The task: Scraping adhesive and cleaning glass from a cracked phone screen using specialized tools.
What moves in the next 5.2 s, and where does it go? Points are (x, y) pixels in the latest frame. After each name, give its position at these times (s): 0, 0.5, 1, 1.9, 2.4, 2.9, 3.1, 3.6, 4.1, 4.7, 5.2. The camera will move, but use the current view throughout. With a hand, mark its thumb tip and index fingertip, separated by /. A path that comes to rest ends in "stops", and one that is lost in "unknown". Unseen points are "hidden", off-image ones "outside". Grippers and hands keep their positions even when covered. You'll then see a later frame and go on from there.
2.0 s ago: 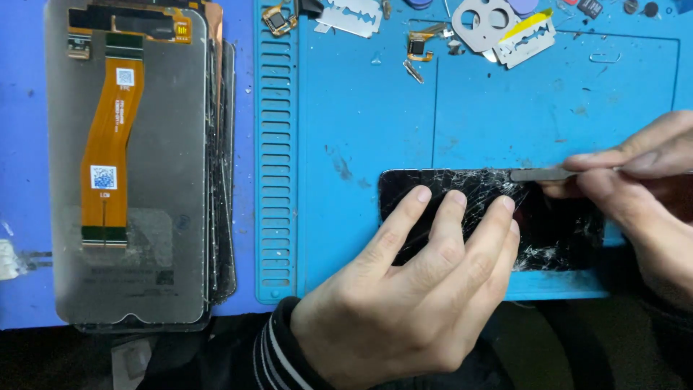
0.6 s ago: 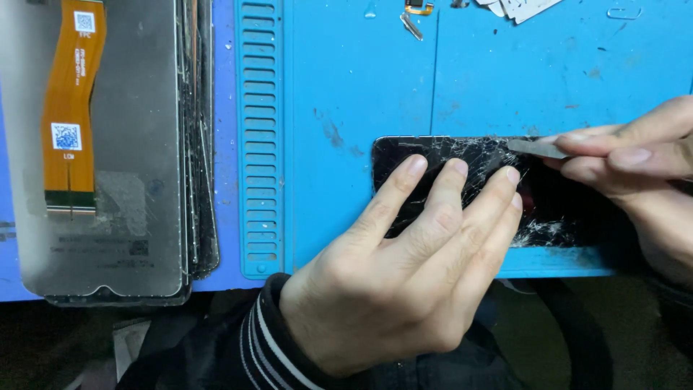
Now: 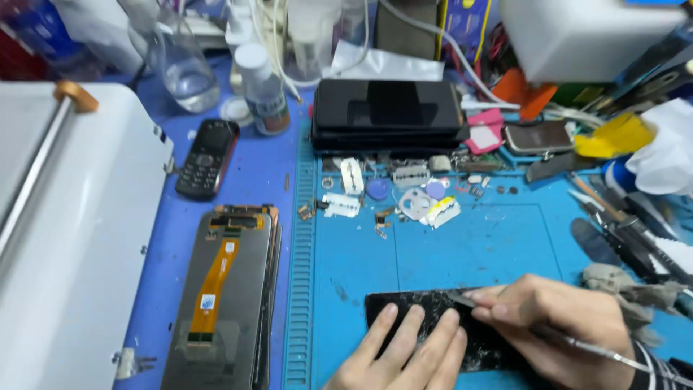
cracked black phone screen: (446, 330) (453, 340) (434, 326) (430, 319) stops
metal scraper tool: (558, 337) (556, 353) (540, 344) (533, 329) (547, 336) (538, 339) (537, 338) (545, 331) (536, 325) (532, 325) (538, 321)
left hand: (458, 359)/(464, 336) (465, 363)/(471, 344) (434, 355)/(449, 329) (434, 345)/(445, 325) (433, 347)/(443, 327) (436, 350)/(443, 325) (435, 347)/(442, 327) (432, 349)/(441, 326) stops
right hand: (489, 325)/(502, 326) (497, 335)/(491, 325) (492, 334)/(485, 315) (479, 306)/(490, 319) (484, 306)/(489, 312) (478, 309)/(481, 313) (478, 312)/(478, 307) (482, 302)/(484, 304) (481, 310)/(495, 314) (474, 305)/(482, 303) (477, 300)/(486, 305)

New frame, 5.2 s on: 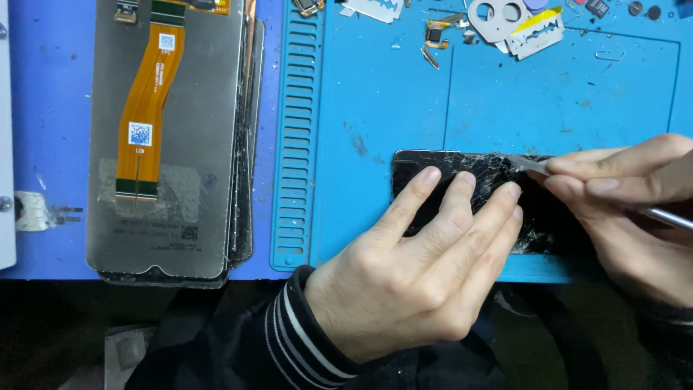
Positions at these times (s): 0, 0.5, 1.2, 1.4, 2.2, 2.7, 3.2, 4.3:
metal scraper tool: (648, 211) (650, 218) (624, 226) (633, 220) (635, 224) (629, 227) (633, 214) (638, 219)
right hand: (551, 172)/(565, 181) (553, 176)/(563, 183) (528, 197)/(554, 191) (538, 180)/(554, 188) (540, 184)/(549, 202) (534, 186)/(587, 203) (543, 178)/(549, 191) (535, 180)/(574, 206)

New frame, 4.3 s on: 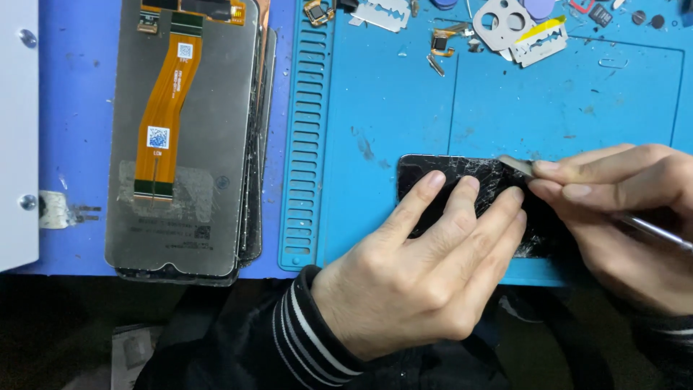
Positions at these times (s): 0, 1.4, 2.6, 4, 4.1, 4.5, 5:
cracked black phone screen: (502, 208) (504, 211) (490, 208) (600, 219) (623, 231) (592, 265) outside
metal scraper tool: (635, 223) (637, 231) (596, 211) outside outside outside outside
left hand: (504, 249)/(521, 213) (505, 254)/(524, 217) (492, 257)/(509, 214) (592, 322)/(527, 301) (552, 251)/(553, 194) (541, 282)/(595, 192) outside
right hand: (535, 184)/(572, 210) (544, 201)/(586, 211) (512, 192)/(539, 198) unknown

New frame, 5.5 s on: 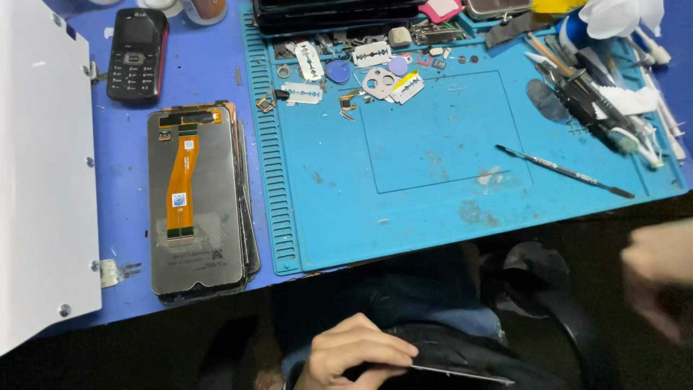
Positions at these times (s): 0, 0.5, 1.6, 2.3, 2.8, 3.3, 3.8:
cracked black phone screen: (435, 370) (419, 352) (424, 335) (487, 197) (470, 139) (456, 157) (445, 174)
crumpled gray rag: (478, 180) (400, 232) (589, 255) (573, 135) stops
left hand: (407, 356)/(410, 361) (399, 352)/(396, 351) (403, 333)/(402, 330) (452, 195)/(445, 181) (421, 185)/(365, 118) (397, 179)/(357, 124) (380, 171)/(356, 120)
right hand: (611, 258)/(615, 262) (410, 208)/(418, 213) (646, 267)/(618, 262) (562, 198)/(573, 114) (545, 143)/(543, 124) (513, 191)/(516, 159) (507, 174)/(481, 178)

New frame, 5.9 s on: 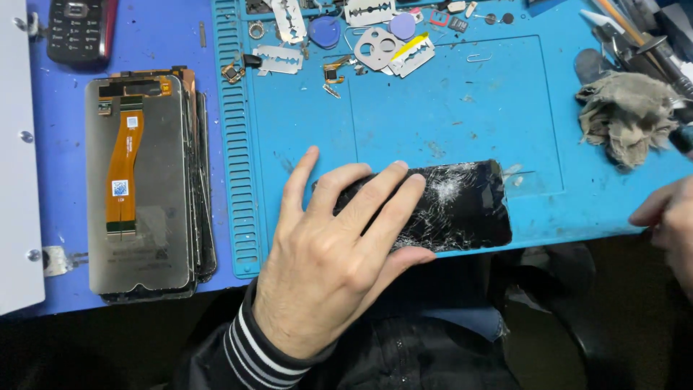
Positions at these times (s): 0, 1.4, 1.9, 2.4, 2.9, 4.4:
cracked black phone screen: (414, 209) (390, 189) stops
metal scraper tool: hidden (535, 190) (539, 197) (540, 195) (537, 192) (535, 175)
left hand: (433, 247)/(416, 176) (407, 218)/(430, 189) (400, 220)/(427, 190) (404, 219)/(426, 187) stops
right hand: (652, 210)/(623, 204) (522, 186)/(512, 184) (517, 185)/(505, 182) (508, 180)/(495, 170) (508, 173)/(499, 176) (519, 161)/(514, 174)

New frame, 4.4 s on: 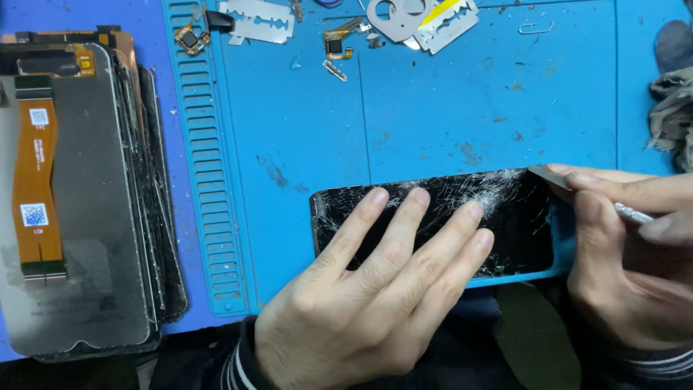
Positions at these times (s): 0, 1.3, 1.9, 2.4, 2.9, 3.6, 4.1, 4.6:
cracked black phone screen: (432, 227) (457, 239) (459, 241) (439, 236) (426, 234) (418, 225) stops
metal scraper tool: (644, 220) outside (658, 256) (652, 297) (653, 247) (616, 288) (641, 253) (648, 257)
left hand: (463, 277)/(488, 231) (491, 290)/(516, 249) (488, 309)/(521, 253) (458, 296)/(500, 250) (450, 281)/(484, 238) (443, 274)/(473, 230) stops
right hand: (593, 176)/(581, 190) (627, 201)/(655, 249) (589, 213)/(594, 277) (544, 221)/(559, 258) (581, 188)/(595, 221) (544, 216)/(550, 221) (579, 185)/(559, 181) (577, 187)/(563, 177)

